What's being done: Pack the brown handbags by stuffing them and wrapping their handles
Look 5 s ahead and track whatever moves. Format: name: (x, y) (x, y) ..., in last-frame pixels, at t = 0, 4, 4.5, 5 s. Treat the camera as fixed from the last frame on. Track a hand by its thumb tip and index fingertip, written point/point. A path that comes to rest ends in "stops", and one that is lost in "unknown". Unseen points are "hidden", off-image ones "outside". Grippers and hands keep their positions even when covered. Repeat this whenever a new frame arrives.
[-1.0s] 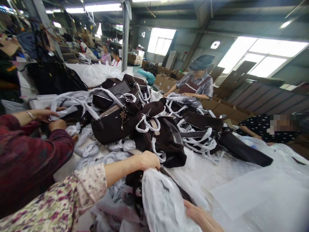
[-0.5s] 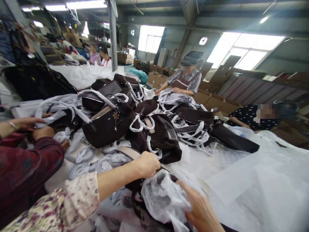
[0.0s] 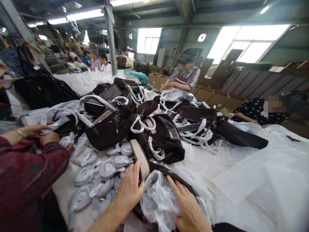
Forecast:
brown handbag with white-wrapped handles: (162, 190) (172, 220) (161, 223) (161, 217)
left hand: (138, 181)/(140, 162) (163, 222)/(167, 226) (133, 188)/(133, 191) outside

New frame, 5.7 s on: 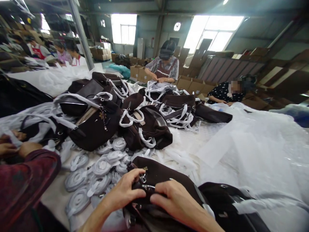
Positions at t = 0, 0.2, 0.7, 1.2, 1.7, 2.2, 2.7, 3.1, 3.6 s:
brown handbag with white-wrapped handles: (162, 193) (156, 192) (165, 194) (163, 188) (170, 189) (171, 198) (162, 192) (160, 186) (161, 186)
left hand: (140, 196)/(144, 174) (137, 185)/(139, 174) (136, 181)/(137, 163) (177, 200)/(187, 205) (192, 211)/(194, 221) (217, 218)/(211, 226) (156, 195)/(181, 187) (157, 203)/(177, 178) (163, 197)/(177, 171)
right hand: (152, 200)/(163, 206) (169, 185)/(181, 198) (211, 196)/(220, 217) (223, 200)/(217, 199) (240, 224)/(228, 228) outside (214, 222)/outside (238, 211)/(238, 220) outside/(163, 222)

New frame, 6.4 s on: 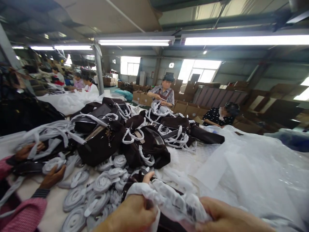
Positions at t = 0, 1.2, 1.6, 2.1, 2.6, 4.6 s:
brown handbag with white-wrapped handles: (152, 200) (158, 191) (170, 197) (161, 195) (164, 195) (163, 200)
left hand: (149, 210)/(158, 178) (141, 180)/(147, 170) (146, 173)/(163, 161) (141, 158)/(154, 148) (146, 151)/(155, 149) (194, 175)/(184, 175)
right hand: outside (172, 171)/(173, 183) (179, 177)/(178, 191) (188, 192)/(186, 202) (170, 182)/(164, 162) outside

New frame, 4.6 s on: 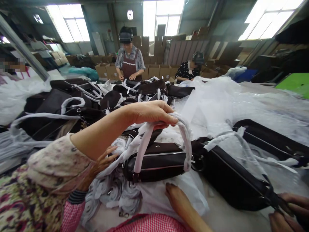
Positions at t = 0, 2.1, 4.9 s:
brown handbag with white-wrapped handles: (157, 161) (156, 153) (155, 158)
left hand: (180, 126)/(171, 130) (174, 130)/(170, 119) (167, 116)/(163, 123)
right hand: (170, 196)/(165, 193) (171, 131)/(168, 136) unknown

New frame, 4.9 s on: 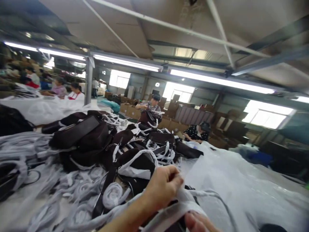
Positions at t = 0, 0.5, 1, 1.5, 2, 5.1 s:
white wrapping strip: (176, 206) (182, 193) (174, 181) (171, 181) (172, 173) hidden
left hand: (183, 181)/(179, 186) (185, 181)/(179, 180) (175, 171)/(171, 172) (169, 168)/(168, 175) (168, 172)/(172, 176) unknown

